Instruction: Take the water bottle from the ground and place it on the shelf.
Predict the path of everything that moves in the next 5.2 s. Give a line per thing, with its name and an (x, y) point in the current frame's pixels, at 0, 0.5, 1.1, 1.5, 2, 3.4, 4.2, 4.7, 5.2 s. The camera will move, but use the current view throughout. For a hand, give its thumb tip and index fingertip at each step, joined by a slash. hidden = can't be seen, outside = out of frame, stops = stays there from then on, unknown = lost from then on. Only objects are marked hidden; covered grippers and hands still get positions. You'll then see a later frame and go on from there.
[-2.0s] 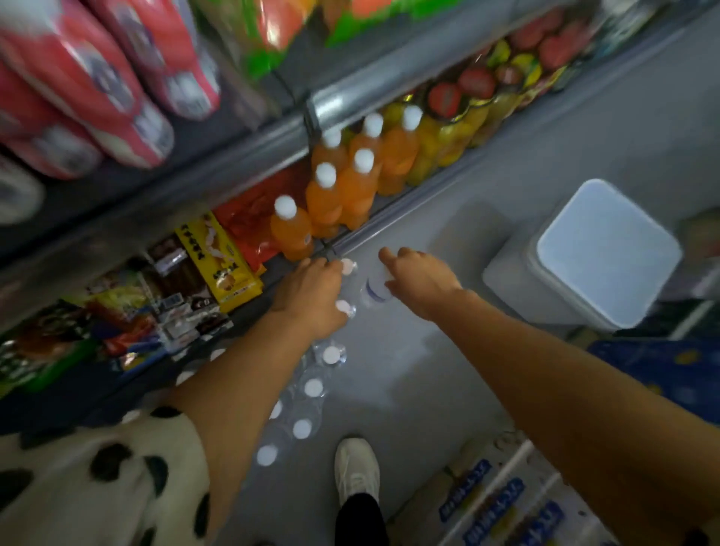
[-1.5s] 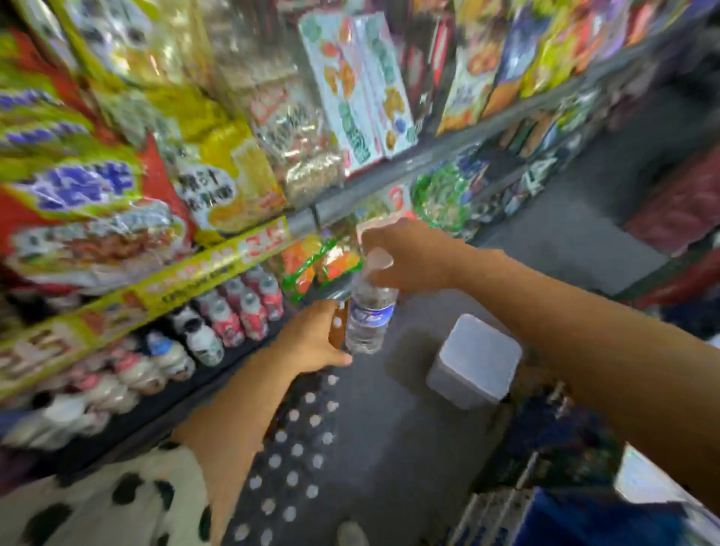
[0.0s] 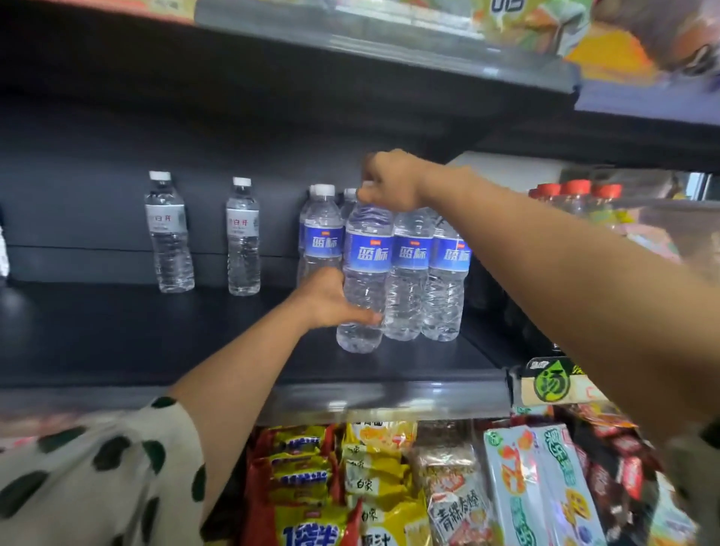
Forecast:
clear water bottle with blue label: hidden hidden hidden hidden outside outside outside outside (187, 304)
left hand: (383, 321)/(367, 300) (385, 309)/(357, 291) (375, 308)/(354, 281) (362, 406)/(356, 355) outside outside outside outside (262, 368)/(271, 315)
right hand: (358, 190)/(372, 188) (354, 194)/(364, 190) (356, 194)/(372, 157) (410, 344)/(416, 294) outside outside outside outside/(349, 536) (253, 114)/(278, 116)

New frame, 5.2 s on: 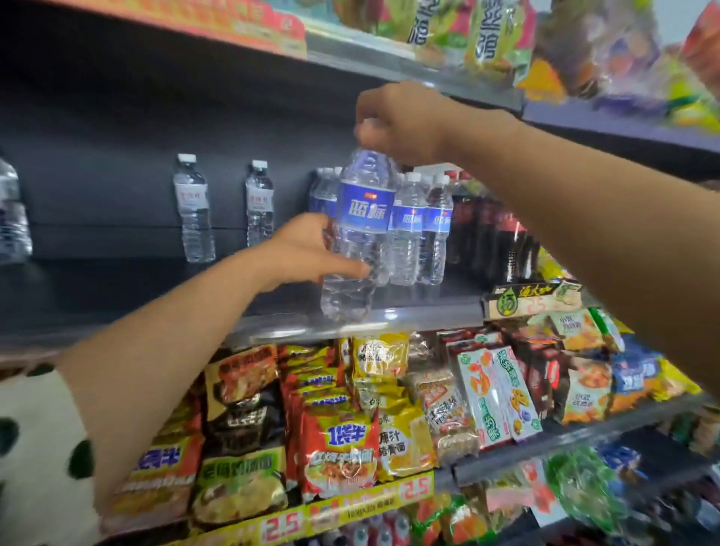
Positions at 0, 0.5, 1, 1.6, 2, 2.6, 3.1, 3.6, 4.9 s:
clear water bottle with blue label: (359, 227) (351, 229) (349, 228) (347, 226) stops
left hand: (368, 275)/(358, 249) (357, 260)/(354, 248) (359, 254)/(350, 244) (358, 252)/(339, 238) (358, 280)/(345, 259) outside/(403, 525) outside outside outside
right hand: (363, 124)/(367, 124) (344, 166)/(349, 160) (339, 168)/(344, 155) (340, 169)/(344, 141) (390, 224)/(390, 202) outside/(453, 517) outside outside outside/(433, 529)

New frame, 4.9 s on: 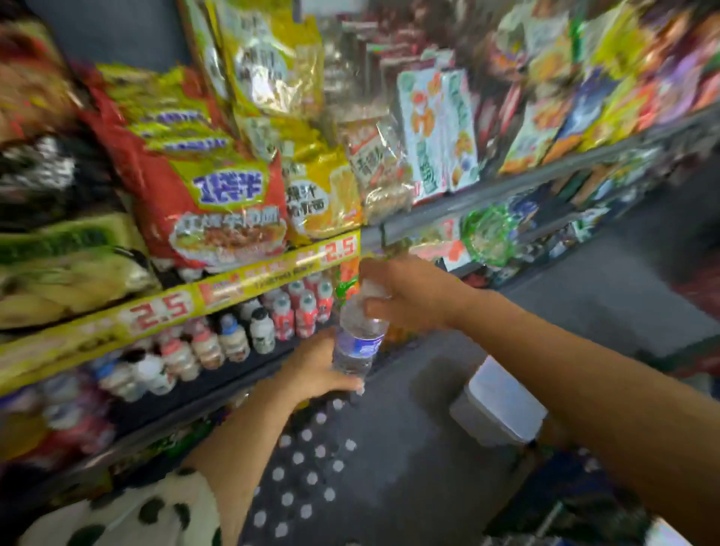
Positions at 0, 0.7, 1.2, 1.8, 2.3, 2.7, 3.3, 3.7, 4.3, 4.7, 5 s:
clear water bottle with blue label: (360, 335) outside hidden outside outside outside stops
clear water bottle with blue label: (356, 394) (356, 394) (356, 394) (356, 394) (356, 394) (356, 394) (356, 394) (356, 394) (356, 394) (356, 393) (376, 379)
left hand: (365, 391)/(363, 345) outside unknown

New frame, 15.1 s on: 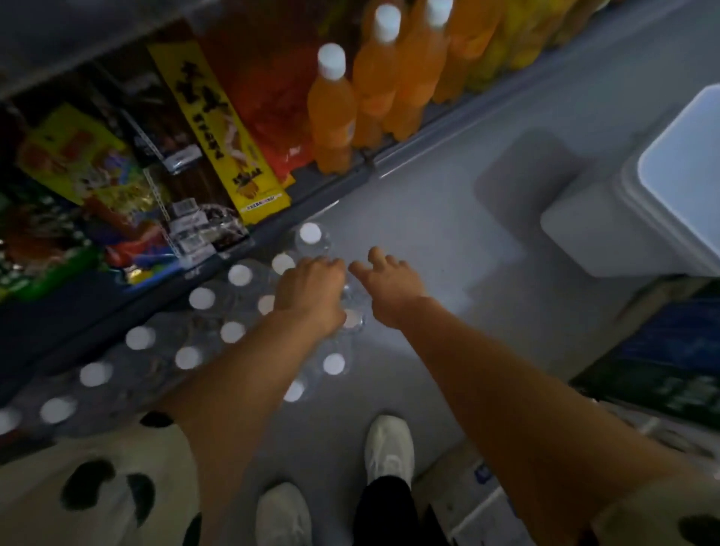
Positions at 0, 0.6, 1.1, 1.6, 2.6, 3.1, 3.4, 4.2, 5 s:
clear water bottle with blue label: (360, 290) (409, 233) hidden hidden hidden hidden hidden hidden hidden
left hand: (335, 306)/(338, 274) (354, 298)/(348, 231) unknown
right hand: (379, 296)/(354, 262) (435, 221)/(414, 185) unknown

